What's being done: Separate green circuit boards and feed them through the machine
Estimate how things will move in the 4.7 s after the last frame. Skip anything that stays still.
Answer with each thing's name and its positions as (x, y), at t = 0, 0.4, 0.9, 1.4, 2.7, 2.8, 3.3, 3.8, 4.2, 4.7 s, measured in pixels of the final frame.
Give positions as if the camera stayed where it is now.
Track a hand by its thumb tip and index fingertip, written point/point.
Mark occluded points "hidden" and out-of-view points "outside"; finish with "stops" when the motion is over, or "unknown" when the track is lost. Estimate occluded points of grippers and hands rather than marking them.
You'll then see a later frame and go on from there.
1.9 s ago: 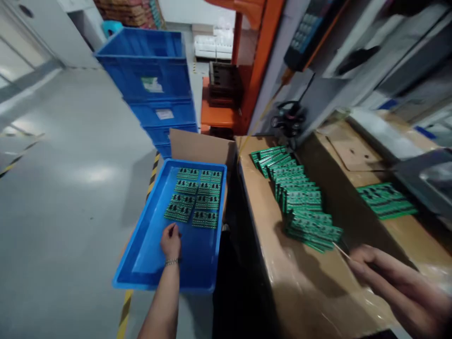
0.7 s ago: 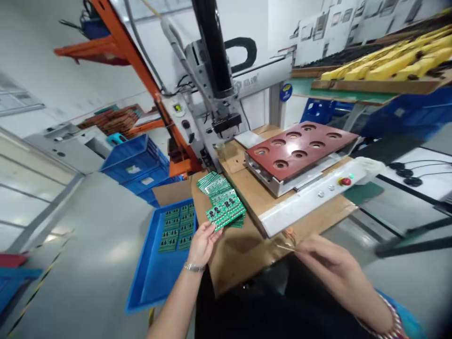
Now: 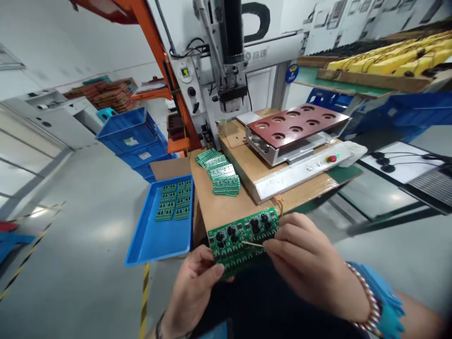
green circuit board with black components: (244, 241) (250, 245) (249, 248) (249, 247) (251, 250) (251, 251) (252, 252) (251, 251) (253, 252) (255, 253)
left hand: (224, 264)/(218, 265) (229, 270)/(222, 269) (231, 272)/(225, 271) (229, 272)/(223, 272) (233, 274)/(226, 275) (233, 274)/(227, 274) (233, 274)/(228, 275) (233, 275)/(226, 275) stops
right hand: (273, 251)/(271, 259) (279, 255)/(268, 257) (277, 255)/(270, 257) (280, 256)/(271, 259) (277, 253)/(269, 255) (278, 254)/(271, 259) (282, 248)/(273, 252) (281, 249)/(272, 250) (280, 253)/(271, 259) (281, 251)/(272, 255)

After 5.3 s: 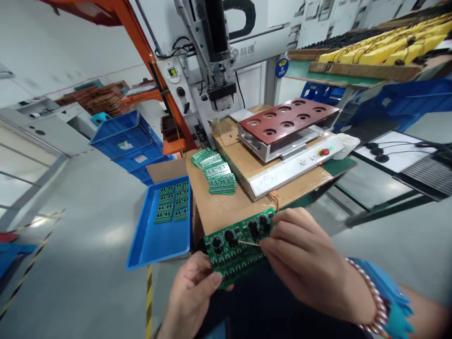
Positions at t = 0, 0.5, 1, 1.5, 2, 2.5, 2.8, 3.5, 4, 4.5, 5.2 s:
thin wooden stick: (249, 243) (248, 250) (236, 253) (236, 249) (236, 252) (239, 245) (238, 250) (239, 252) (235, 253) (238, 253) (239, 255)
left hand: (220, 272)/(217, 271) (220, 273)/(215, 271) (224, 275)/(219, 274) stops
right hand: (268, 249)/(262, 253) (267, 256)/(259, 261) (254, 253)/(250, 261) (255, 249)/(253, 257) (257, 253)/(255, 262) (260, 250)/(253, 255) (260, 254)/(256, 263) (260, 256)/(255, 262) (255, 257)/(253, 266) (257, 257)/(258, 269) (259, 259)/(260, 271)

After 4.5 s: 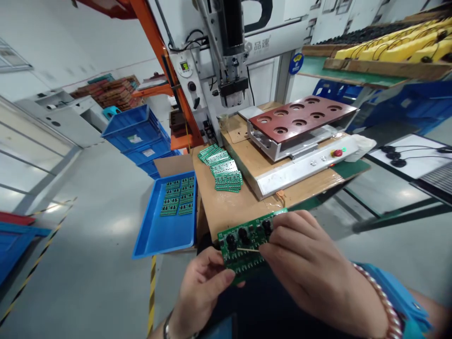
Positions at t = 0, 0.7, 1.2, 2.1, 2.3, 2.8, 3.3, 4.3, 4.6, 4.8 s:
thin wooden stick: (249, 250) (250, 252) (251, 248) (255, 253) (286, 237) (277, 230) (281, 224) (279, 223) (278, 228) (278, 229)
left hand: (232, 272)/(228, 270) (232, 273)/(226, 268) (234, 274)/(228, 271) (231, 268)/(225, 266) (220, 260)/(214, 271) (219, 262)/(214, 273) (222, 262)/(221, 272) (221, 262)/(222, 272) (216, 261)/(214, 271) (216, 262)/(214, 270)
right hand: (268, 255)/(269, 267) (271, 257)/(271, 270) (272, 252)/(269, 261) (279, 258)/(275, 268) (312, 245)/(301, 247) (301, 237)/(290, 239) (304, 231)/(290, 231) (301, 231)/(291, 232) (302, 234)/(293, 239) (302, 237)/(292, 241)

